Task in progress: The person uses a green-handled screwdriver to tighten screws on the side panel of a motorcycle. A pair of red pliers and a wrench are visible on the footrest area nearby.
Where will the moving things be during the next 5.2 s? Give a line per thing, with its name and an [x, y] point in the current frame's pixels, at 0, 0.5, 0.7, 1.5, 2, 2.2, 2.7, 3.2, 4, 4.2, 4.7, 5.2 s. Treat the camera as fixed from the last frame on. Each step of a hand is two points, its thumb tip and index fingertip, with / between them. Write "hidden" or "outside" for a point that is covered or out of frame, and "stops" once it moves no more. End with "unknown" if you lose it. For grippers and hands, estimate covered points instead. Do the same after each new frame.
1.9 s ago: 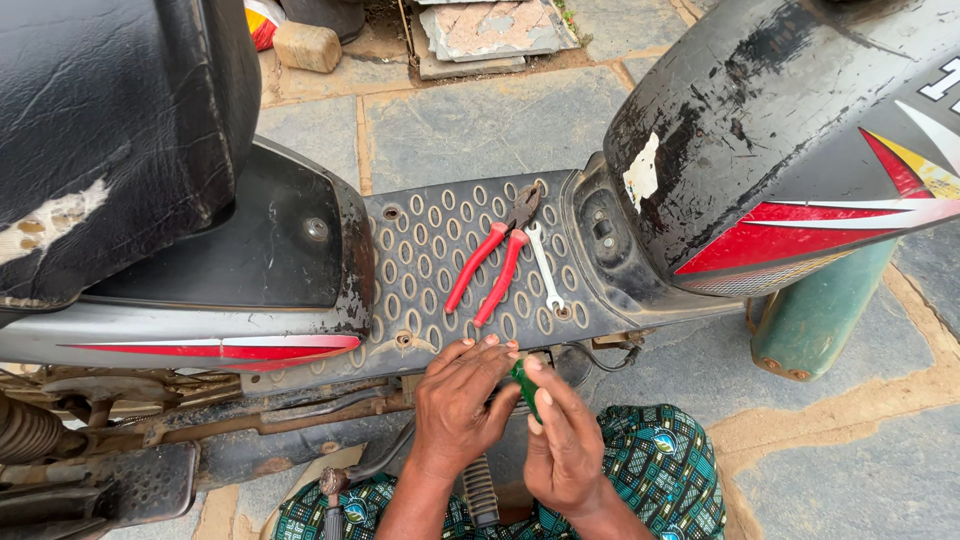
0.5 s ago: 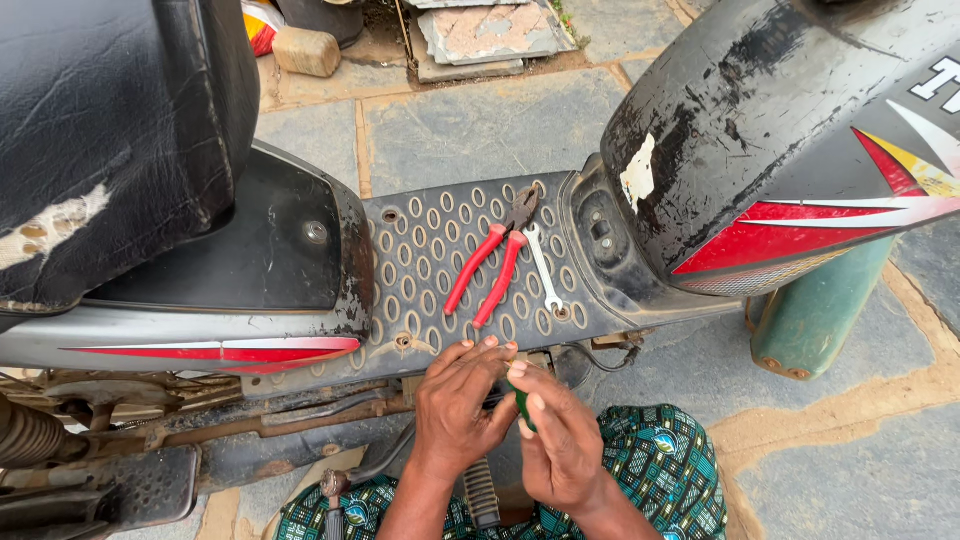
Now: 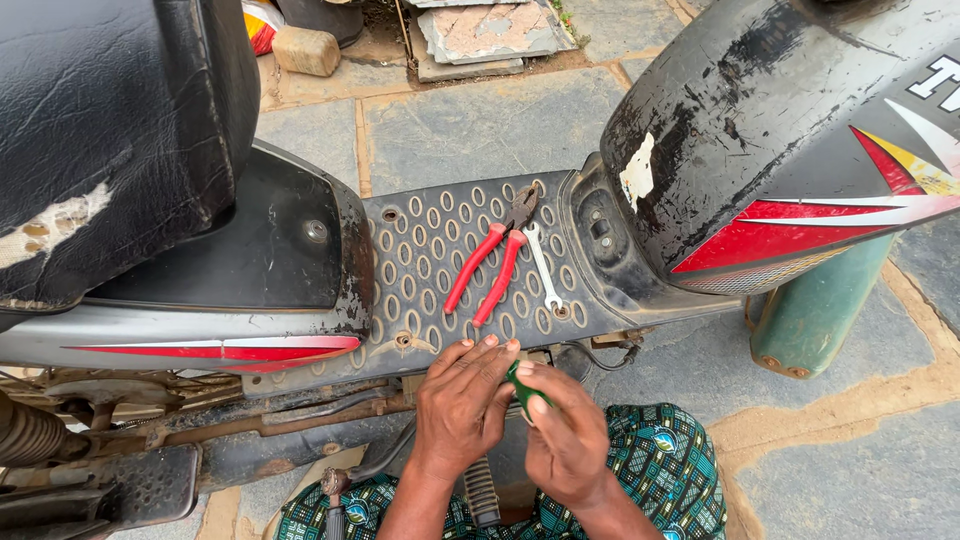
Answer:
green-handled screwdriver: [523, 386] [522, 387] [518, 399] [533, 410] [651, 389] [632, 363] [626, 356] [623, 358] [622, 362] [623, 365] [622, 372] [628, 375]
left hand: [513, 381]/[511, 348] [514, 385]/[516, 352] [509, 384]/[515, 353] [524, 400]/[519, 353] [612, 394]/[623, 341] [621, 376]/[634, 324] [623, 371]/[619, 335] [623, 373]/[616, 339] [625, 385]/[626, 347] [624, 382]/[616, 353] [617, 385]/[615, 362] [623, 388]/[615, 363]
right hand: [520, 409]/[533, 398] [518, 407]/[532, 388] [493, 418]/[518, 380] [528, 422]/[551, 408] [659, 406]/[705, 394] [633, 367]/[667, 351] [651, 378]/[681, 343] [636, 376]/[661, 356] [641, 386]/[666, 364] [638, 383]/[670, 368] [631, 391]/[662, 370] [640, 395]/[670, 374]

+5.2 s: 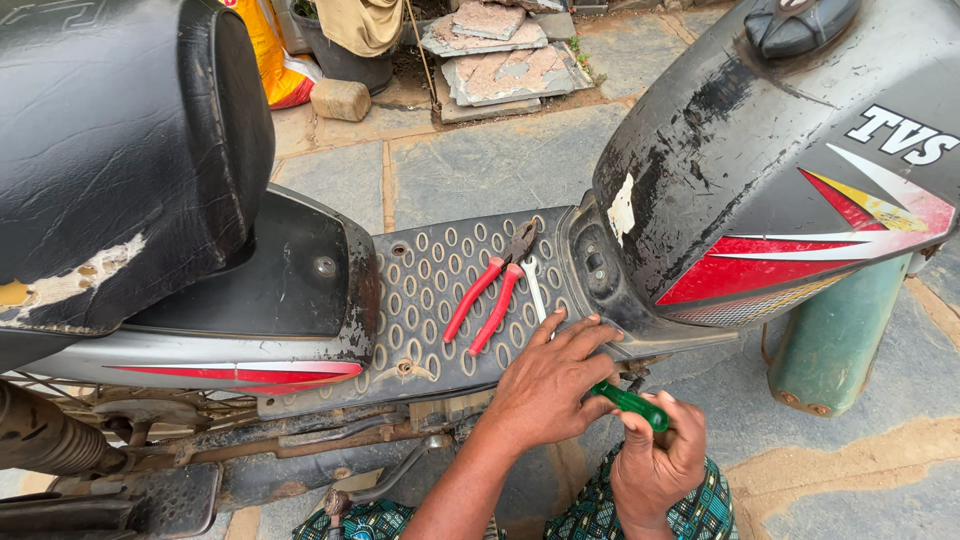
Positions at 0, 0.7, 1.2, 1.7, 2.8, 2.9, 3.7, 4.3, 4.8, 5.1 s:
left hand: [612, 411]/[604, 386] [617, 415]/[615, 385] [617, 419]/[616, 379] [615, 427]/[608, 387] [612, 425]/[617, 391] [611, 430]/[611, 387] [613, 421]/[616, 387] [609, 417]/[605, 381] stops
right hand: [631, 418]/[661, 397] [646, 426]/[674, 389] [643, 427]/[670, 394] [643, 428]/[663, 395] [651, 433]/[663, 397] [645, 431]/[663, 397] [647, 431]/[666, 395] [630, 425]/[660, 399] [621, 416]/[639, 394] [625, 418]/[644, 390]

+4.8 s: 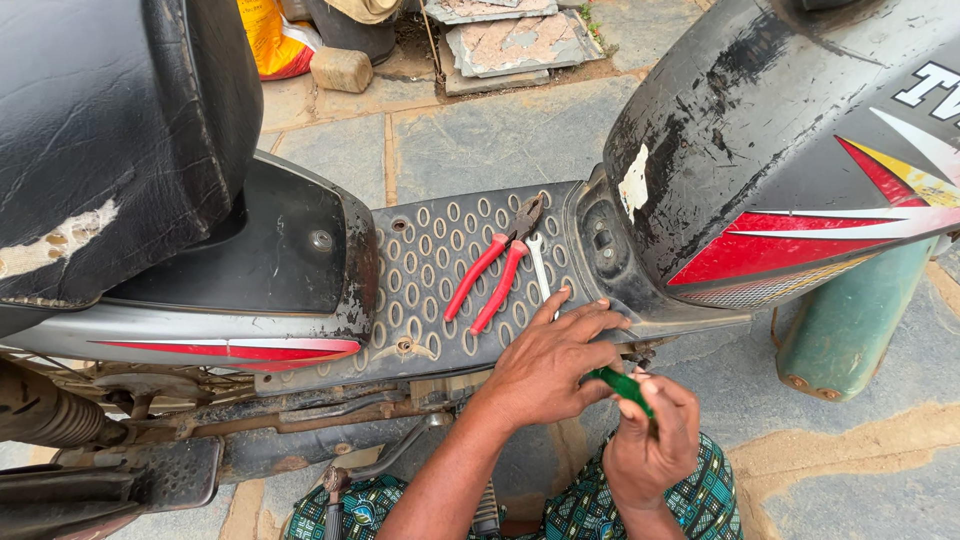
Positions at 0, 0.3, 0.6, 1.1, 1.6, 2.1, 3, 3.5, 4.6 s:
left hand: [610, 398]/[613, 373] [610, 399]/[611, 367] [611, 400]/[618, 370] [609, 405]/[608, 367] [610, 400]/[606, 372] [605, 401]/[607, 361] [564, 334]/[585, 320] [575, 331]/[586, 324] [609, 408]/[613, 379]
right hand: [627, 404]/[646, 381] [631, 406]/[652, 378] [648, 417]/[665, 376] [633, 416]/[660, 382] [625, 413]/[661, 388] [643, 410]/[663, 402] [629, 410]/[654, 402] [635, 416]/[661, 408] [637, 415]/[662, 389]

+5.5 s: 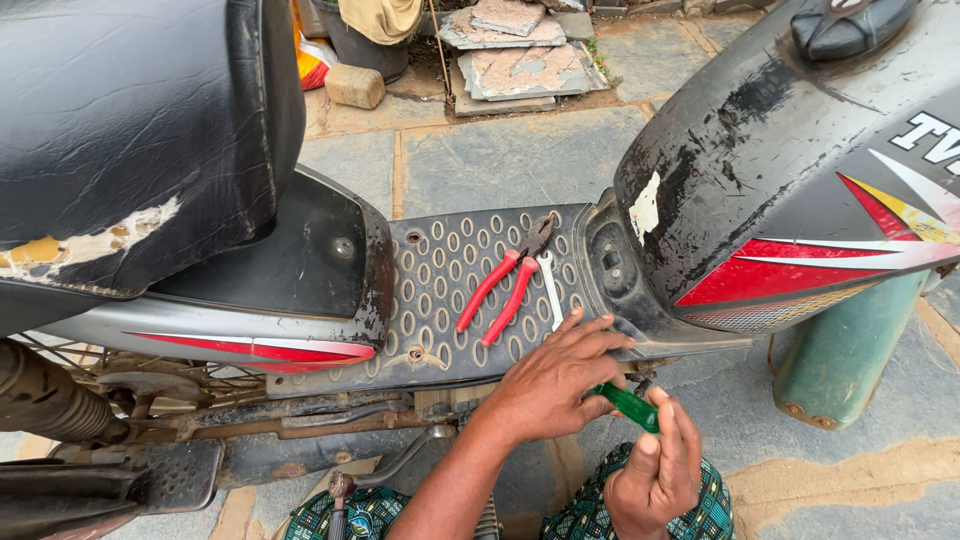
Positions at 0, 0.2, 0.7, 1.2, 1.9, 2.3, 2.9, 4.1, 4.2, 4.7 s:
green-handled screwdriver: [618, 397] [613, 395] [624, 407] [624, 400] [629, 399] [624, 402] [674, 416] [614, 401] [612, 402] [605, 413]
left hand: [615, 414]/[614, 388] [612, 419]/[610, 384] [614, 421]/[628, 396] [618, 417]/[617, 389] [615, 424]/[620, 385] [617, 419]/[621, 390] [616, 391]/[625, 332] [597, 403]/[628, 385] [598, 405]/[631, 382] [600, 417]/[639, 385]
right hand: [648, 433]/[662, 401] [646, 428]/[659, 410] [639, 434]/[662, 406] [648, 437]/[671, 409] [650, 430]/[678, 408] [643, 429]/[675, 407] [695, 436]/[742, 425] [602, 428]/[617, 423] [597, 429]/[612, 420] [594, 438]/[604, 431]

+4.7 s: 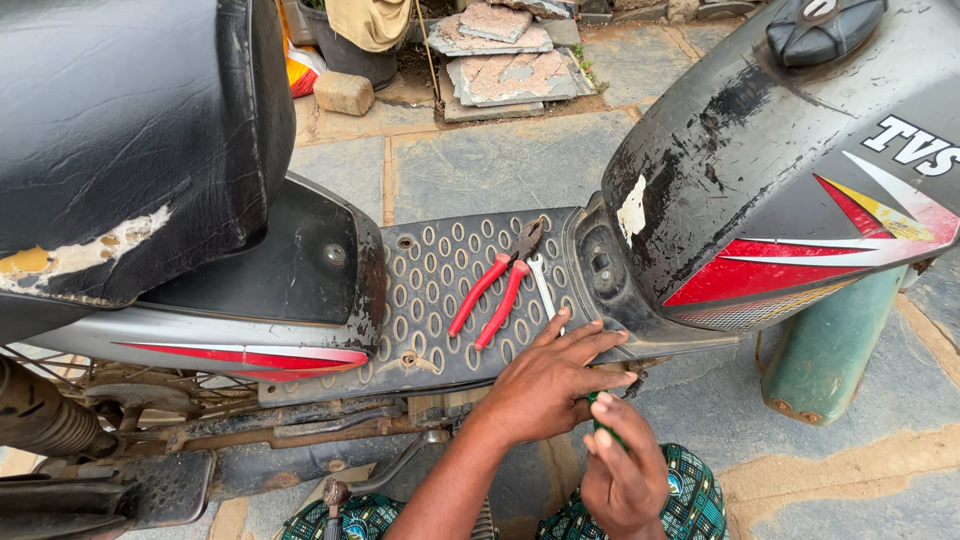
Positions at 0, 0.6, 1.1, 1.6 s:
right hand: [589, 435]/[600, 427] [597, 424]/[609, 424] [606, 433]/[626, 426] [604, 435]/[633, 423]

